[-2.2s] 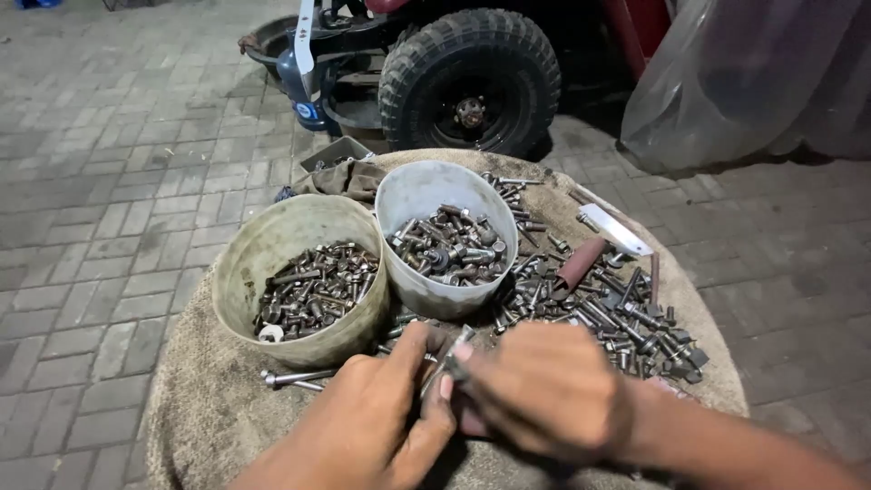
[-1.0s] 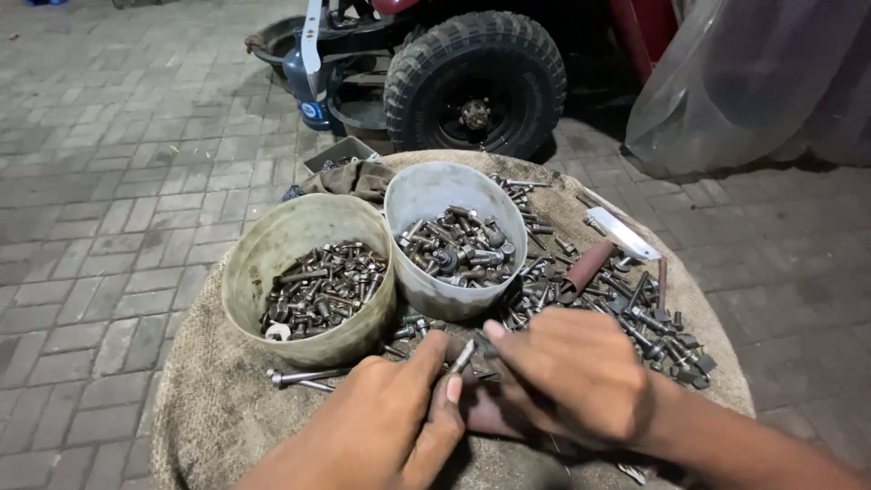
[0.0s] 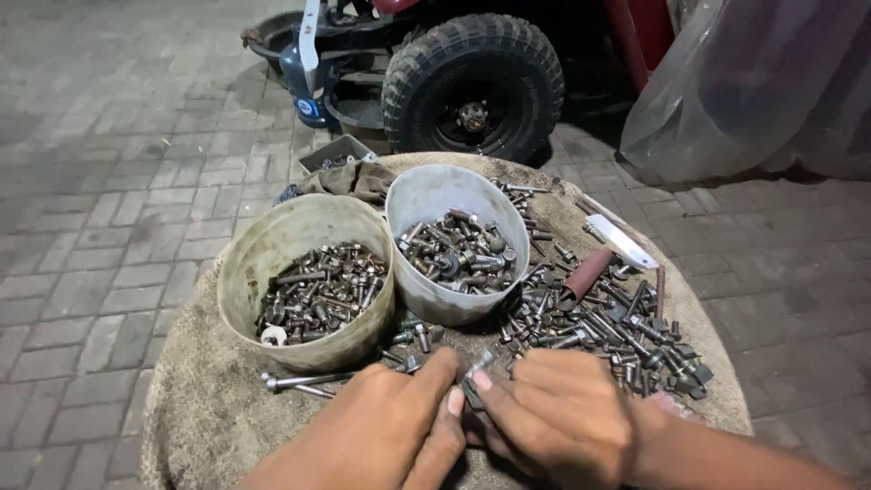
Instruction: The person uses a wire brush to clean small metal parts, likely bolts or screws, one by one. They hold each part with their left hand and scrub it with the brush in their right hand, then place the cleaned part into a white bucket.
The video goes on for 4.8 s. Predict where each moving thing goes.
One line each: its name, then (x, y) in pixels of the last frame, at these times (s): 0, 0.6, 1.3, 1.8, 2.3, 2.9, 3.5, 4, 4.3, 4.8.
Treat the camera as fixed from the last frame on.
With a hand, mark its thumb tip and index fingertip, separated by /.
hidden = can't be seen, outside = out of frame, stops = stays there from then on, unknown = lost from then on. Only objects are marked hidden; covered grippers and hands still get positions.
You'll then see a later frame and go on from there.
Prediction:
thick steel bolt: (475, 369) (469, 365) (463, 378) (459, 384) (464, 377) (472, 366) (473, 365) (470, 358) (453, 336) (445, 331)
folded gray sandpaper: (472, 393) (502, 360) (485, 350) (484, 375) (488, 368) (471, 393) (472, 392) (478, 380) (489, 351) (505, 318)
left hand: (467, 408)/(455, 397) (461, 401)/(450, 402) (448, 417)/(467, 374) (457, 410)/(454, 417) (468, 391)/(460, 423) (464, 398)/(454, 417) (466, 405)/(449, 411) (476, 400)/(462, 402) (468, 378)/(464, 343) (445, 349)/(440, 331)
right hand: (474, 418)/(481, 388) (513, 397)/(503, 347) (498, 369)/(480, 342) (494, 400)/(484, 355) (487, 404)/(494, 350) (485, 427)/(482, 398) (485, 420)/(476, 378) (489, 410)/(480, 369) (506, 375)/(486, 329) (518, 335)/(512, 297)

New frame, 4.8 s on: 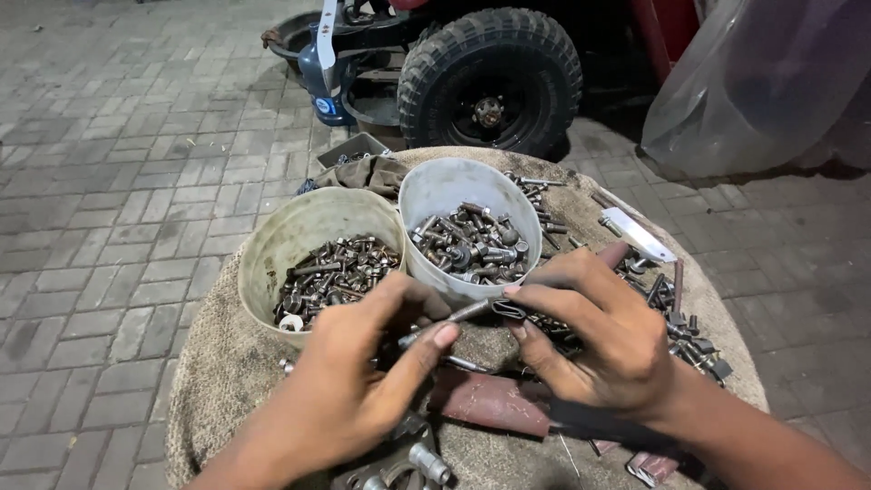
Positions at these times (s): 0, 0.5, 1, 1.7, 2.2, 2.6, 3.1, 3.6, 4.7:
thick steel bolt: (449, 321) (465, 329) (473, 358) (465, 381) (462, 400) (466, 395) (468, 388) (468, 384) (465, 377)
folded gray sandpaper: (509, 310) (516, 318) (506, 316) (501, 327) (514, 328) (512, 386) (507, 390) (505, 385) (499, 376)
left hand: (449, 338)/(445, 322) (461, 347)/(468, 322) (469, 372)/(472, 357) (465, 387)/(467, 384) (459, 403)/(465, 397) (463, 405)/(483, 389) (464, 397)/(483, 371) (462, 389)/(476, 373) (462, 381)/(477, 371)
right hand: (523, 326)/(517, 290) (522, 336)/(525, 311) (516, 340)/(515, 315) (503, 378)/(513, 343) (532, 360)/(526, 334) (502, 415)/(519, 381) (519, 414)/(513, 386) (523, 415)/(516, 382) (532, 413)/(517, 374)

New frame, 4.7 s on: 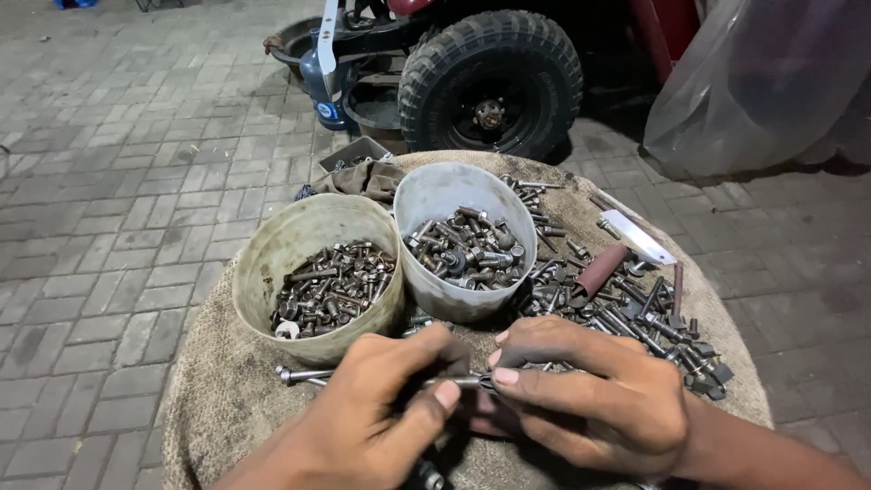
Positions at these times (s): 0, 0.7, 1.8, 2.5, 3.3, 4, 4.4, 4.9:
folded gray sandpaper: (491, 381) (490, 379) (571, 261) (561, 319) (530, 318) (502, 338) stops
left hand: (453, 388)/(469, 376) (457, 388)/(466, 383) (377, 375)/(416, 310) (458, 385)/(455, 348) (483, 382)/(443, 409) (468, 369)/(432, 399) (468, 387)/(453, 409) (469, 386)/(448, 405)
right hand: (525, 419)/(509, 380) (526, 412)/(508, 375) (577, 277)/(544, 250) (542, 333)/(526, 315) (508, 343)/(538, 279) (524, 367)/(519, 343) (525, 383)/(520, 346) (519, 380)/(517, 348)

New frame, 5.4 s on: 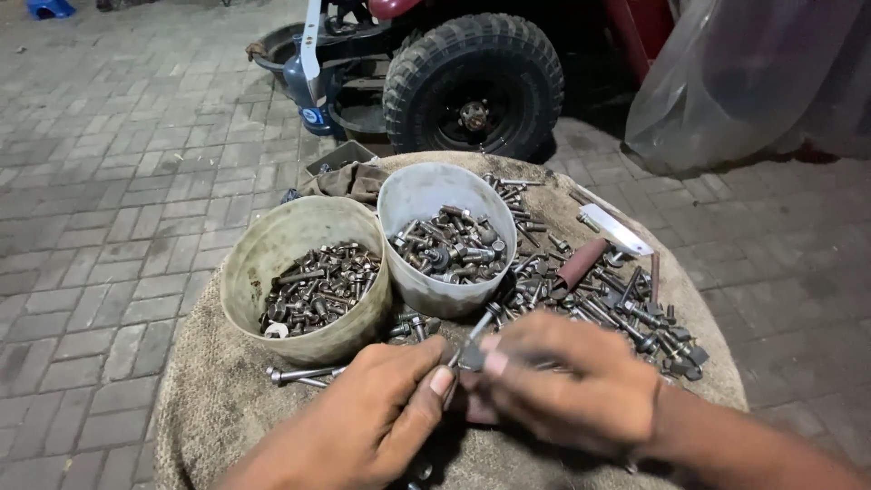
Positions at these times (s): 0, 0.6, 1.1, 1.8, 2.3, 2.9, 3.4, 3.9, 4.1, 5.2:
folded gray sandpaper: (472, 358) (488, 329) (470, 357) (491, 329) (494, 260) (477, 251) stops
long thin bolt: (470, 340) (465, 337) (466, 341) (466, 331) (456, 325) (474, 398) (475, 389) (477, 395) (468, 384) (490, 399)
wire brush wrapped in red sandpaper: (480, 410) (480, 410) (480, 410) (480, 410) (480, 410) (480, 410) (480, 410) (462, 387) (461, 388) (468, 397)
left hand: (452, 382)/(439, 400) (450, 380)/(434, 400) (452, 381)/(441, 394) (453, 384)/(449, 389) (429, 353)/(406, 372) (453, 400)/(417, 412) (450, 400)/(466, 337) (436, 393)/(437, 375) (440, 395)/(434, 381) (442, 409)/(444, 383)
right hand: (484, 397)/(484, 357) (504, 365)/(501, 329) (485, 391)/(481, 362) (504, 363)/(503, 331) (493, 279)/(500, 241) (491, 399)/(471, 387) (488, 380)/(470, 369) (485, 444)/(456, 400) (482, 442)/(446, 399) (507, 457)/(493, 377)

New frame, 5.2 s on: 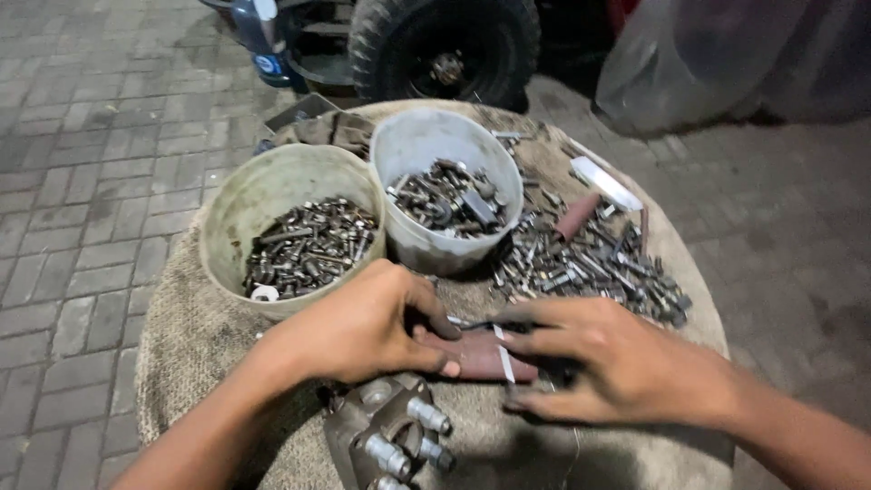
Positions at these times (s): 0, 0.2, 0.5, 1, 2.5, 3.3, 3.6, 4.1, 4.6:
long thin bolt: (505, 358) (465, 358) (492, 345) hidden (499, 231) (467, 237) (479, 220) (439, 261) (433, 258)
wire brush wrapped in red sandpaper: (499, 358) (488, 368) (487, 360) (526, 363) (506, 286) (493, 222) (479, 211) (482, 221) (476, 212)
left hand: (454, 370)/(452, 343) (461, 376)/(449, 355) (457, 370)/(454, 345) (462, 380)/(457, 351) (449, 291)/(462, 288) (439, 274)/(425, 266) (442, 270)/(420, 263) (442, 274)/(427, 268) (438, 272)/(420, 266)
right hand: (522, 412)/(511, 335) (471, 404)/(453, 347) (506, 389)/(500, 362) (457, 322)/(466, 310) (537, 251)/(530, 223) (487, 283)/(487, 249) (495, 249)/(495, 211) (475, 300)/(462, 267) (483, 291)/(460, 258)

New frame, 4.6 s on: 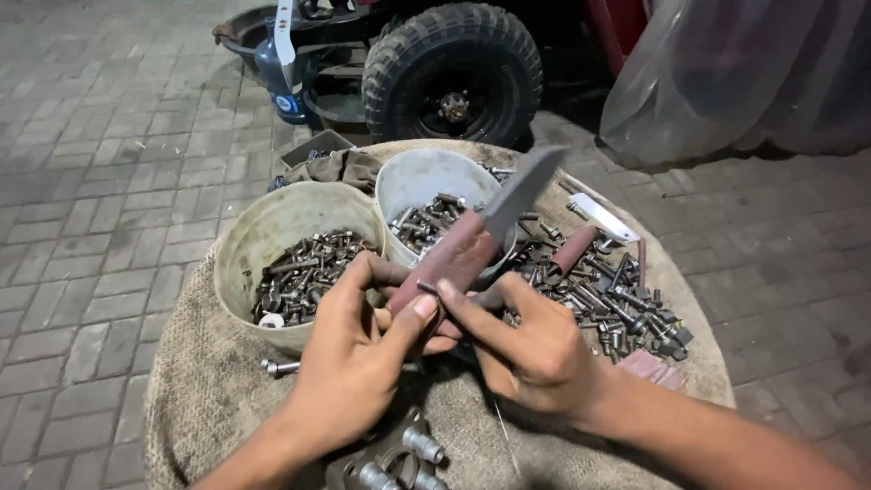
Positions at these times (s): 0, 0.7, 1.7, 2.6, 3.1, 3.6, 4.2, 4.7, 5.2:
wire brush wrapped in red sandpaper: (467, 246) (470, 250) (472, 260) (484, 266) (488, 267) (493, 269) (487, 281) stops
left hand: (434, 301)/(418, 296) (439, 315)/(419, 313) (443, 316)/(431, 305) (442, 323)/(432, 307) (445, 332)/(445, 309) (442, 347)/(456, 302) (454, 338)/(447, 326) (455, 336)/(459, 308) (456, 338)/(446, 329)
right hand: (478, 321)/(455, 289) (495, 303)/(464, 279) (511, 274)/(497, 234) (482, 339)/(470, 283) (480, 346)/(465, 293) (493, 330)/(464, 287) (522, 278)/(487, 243) (517, 278)/(491, 253) (514, 273)/(491, 252)

